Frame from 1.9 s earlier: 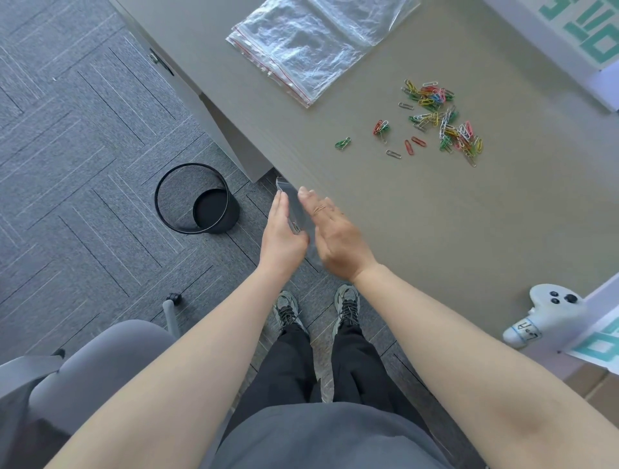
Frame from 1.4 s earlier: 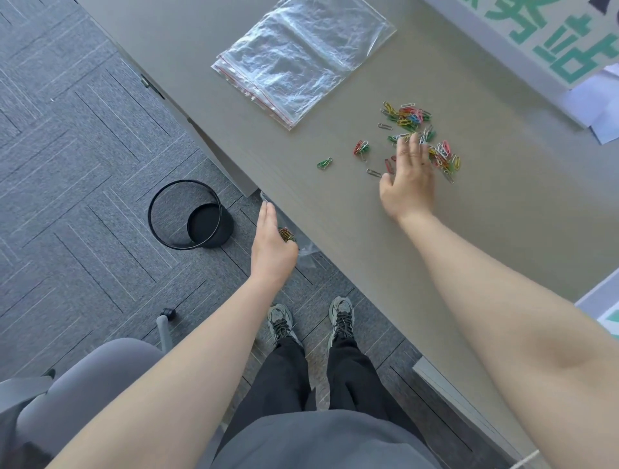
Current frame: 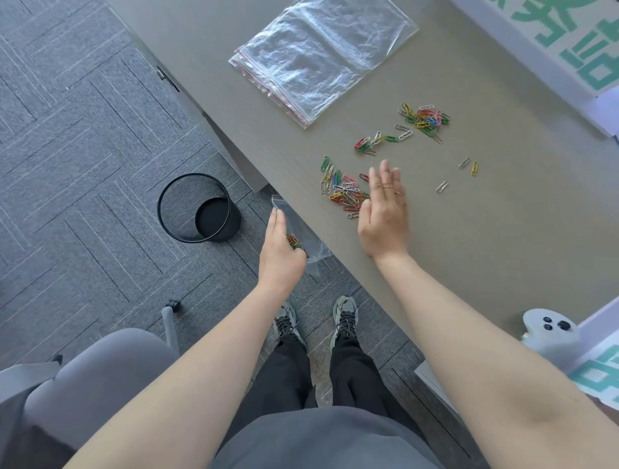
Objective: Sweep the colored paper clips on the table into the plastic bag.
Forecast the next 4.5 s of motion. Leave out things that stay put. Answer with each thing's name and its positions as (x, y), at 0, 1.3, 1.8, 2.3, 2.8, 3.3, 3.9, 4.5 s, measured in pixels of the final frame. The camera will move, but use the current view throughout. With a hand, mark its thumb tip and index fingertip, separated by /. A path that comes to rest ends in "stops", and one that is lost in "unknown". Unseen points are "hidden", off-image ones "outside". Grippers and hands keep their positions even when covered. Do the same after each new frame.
clear zip plastic bag: (304, 238) (301, 237) (289, 230) (295, 232) (286, 225) (292, 227) (307, 237) (310, 238)
colored paper clips: (348, 189) (317, 203) (313, 193) (317, 188) (296, 200) (417, 123) stops
left hand: (292, 249)/(276, 206) (290, 246)/(278, 203) (285, 248)/(274, 206) (282, 245)/(271, 201) (282, 238)/(268, 196) (281, 242)/(269, 198) (295, 243)/(281, 202) (299, 242)/(283, 201)
right hand: (369, 200)/(376, 170) (328, 238)/(337, 206) (303, 249)/(299, 218) (320, 185)/(322, 153) (300, 217)/(295, 187) (321, 225)/(311, 195) (435, 176)/(463, 154) (385, 167)/(401, 140)

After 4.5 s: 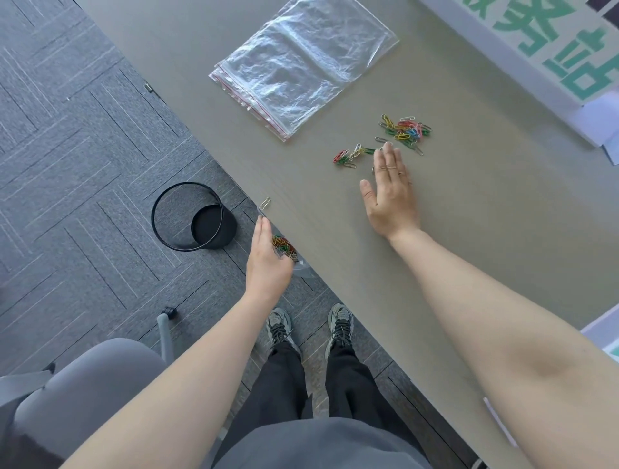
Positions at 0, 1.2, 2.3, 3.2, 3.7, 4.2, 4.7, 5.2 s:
clear zip plastic bag: (289, 251) (276, 241) (267, 235) (245, 231) (263, 231) (270, 232) stops
colored paper clips: (397, 135) (336, 161) (290, 194) (396, 129) (396, 129) (398, 124) (382, 126) (317, 164)
left hand: (278, 256)/(262, 214) (268, 253)/(252, 212) (256, 249)/(242, 207) (251, 239)/(233, 201) (247, 244)/(235, 201) (261, 241)/(246, 199) stops
right hand: (364, 181)/(381, 152) (318, 176)/(325, 148) (285, 199)/(295, 171) (249, 225)/(232, 200) (338, 180)/(344, 150) (384, 142)/(401, 112) (374, 141)/(383, 117) (315, 180)/(317, 156)

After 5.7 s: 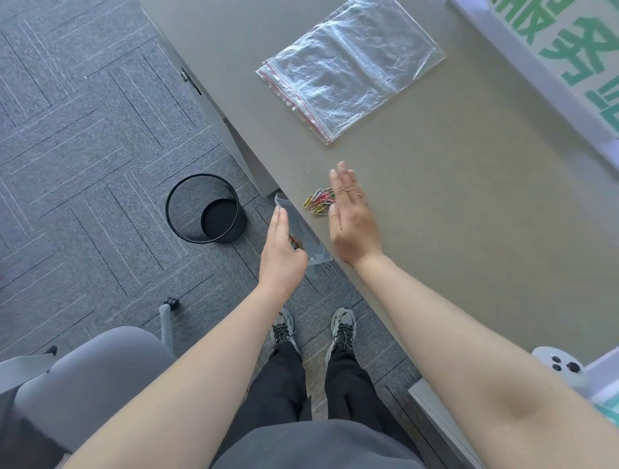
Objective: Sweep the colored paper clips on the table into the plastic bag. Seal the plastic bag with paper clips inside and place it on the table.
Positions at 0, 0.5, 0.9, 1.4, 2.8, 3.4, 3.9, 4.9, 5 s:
clear zip plastic bag: (305, 238) (299, 233) (288, 230) (289, 231) (237, 224) (390, 112) (509, 151) (577, 148) (575, 148)
colored paper clips: (321, 201) (312, 206) hidden hidden (220, 284) (372, 217) (502, 217) (566, 197) (566, 193)
left hand: (291, 250)/(279, 205) (291, 245)/(279, 201) (286, 241)/(278, 199) (280, 249)/(268, 206) (199, 192)/(158, 142) (298, 41)/outside (441, 66)/(461, 59) (547, 58)/(571, 22) (559, 62)/(585, 27)
right hand: (335, 204)/(335, 174) (318, 218)/(321, 187) (300, 233)/(288, 206) (315, 235)/(309, 193) (274, 204)/(267, 209) (528, 41)/(507, 69) outside outside outside

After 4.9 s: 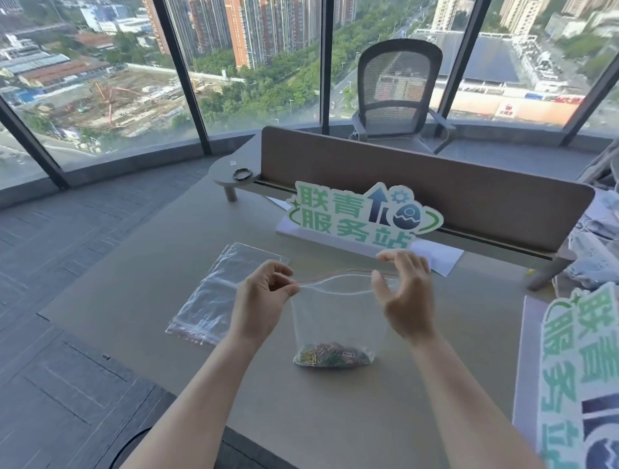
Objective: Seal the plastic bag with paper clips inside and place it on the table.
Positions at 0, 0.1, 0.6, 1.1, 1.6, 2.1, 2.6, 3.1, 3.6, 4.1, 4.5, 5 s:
clear zip plastic bag: (336, 319) (335, 321) (336, 324) (336, 325) (337, 324) (337, 322) (336, 321) (336, 322) (335, 319) (336, 320) (338, 318) (350, 328)
left hand: (297, 289)/(292, 279) (303, 289)/(297, 279) (308, 292)/(303, 281) (305, 296)/(306, 296) (298, 291)/(305, 294) (296, 284)/(300, 284) (297, 281)/(302, 282) (298, 283)/(302, 284) (295, 279)/(299, 280) (293, 278)/(297, 281) (295, 277)/(300, 280) (262, 293)/(262, 287)
right hand: (377, 273)/(377, 263) (348, 272)/(348, 259) (308, 290)/(313, 293) (311, 291)/(315, 297) (341, 287)/(345, 294) (379, 287)/(382, 295) (377, 292)/(383, 294) (365, 289)/(370, 295) (390, 289)/(393, 296) (399, 294)/(416, 303) (398, 293)/(421, 304) (314, 280)/(313, 282)

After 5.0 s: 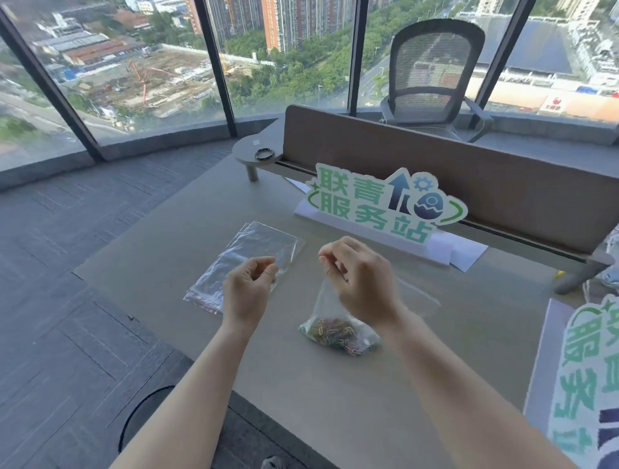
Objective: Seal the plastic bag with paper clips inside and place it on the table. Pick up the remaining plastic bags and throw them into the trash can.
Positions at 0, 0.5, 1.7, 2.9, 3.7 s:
stack of clear plastic bags: (243, 265) (243, 265) (241, 273) (24, 409) (118, 437)
left hand: (274, 267)/(275, 261) (203, 294)/(207, 291) (199, 298)/(195, 302) outside outside/(91, 462)
right hand: (326, 257)/(325, 259) (244, 298)/(243, 304) (248, 318)/(248, 319) (69, 396)/(63, 396) (146, 416)/(138, 416)

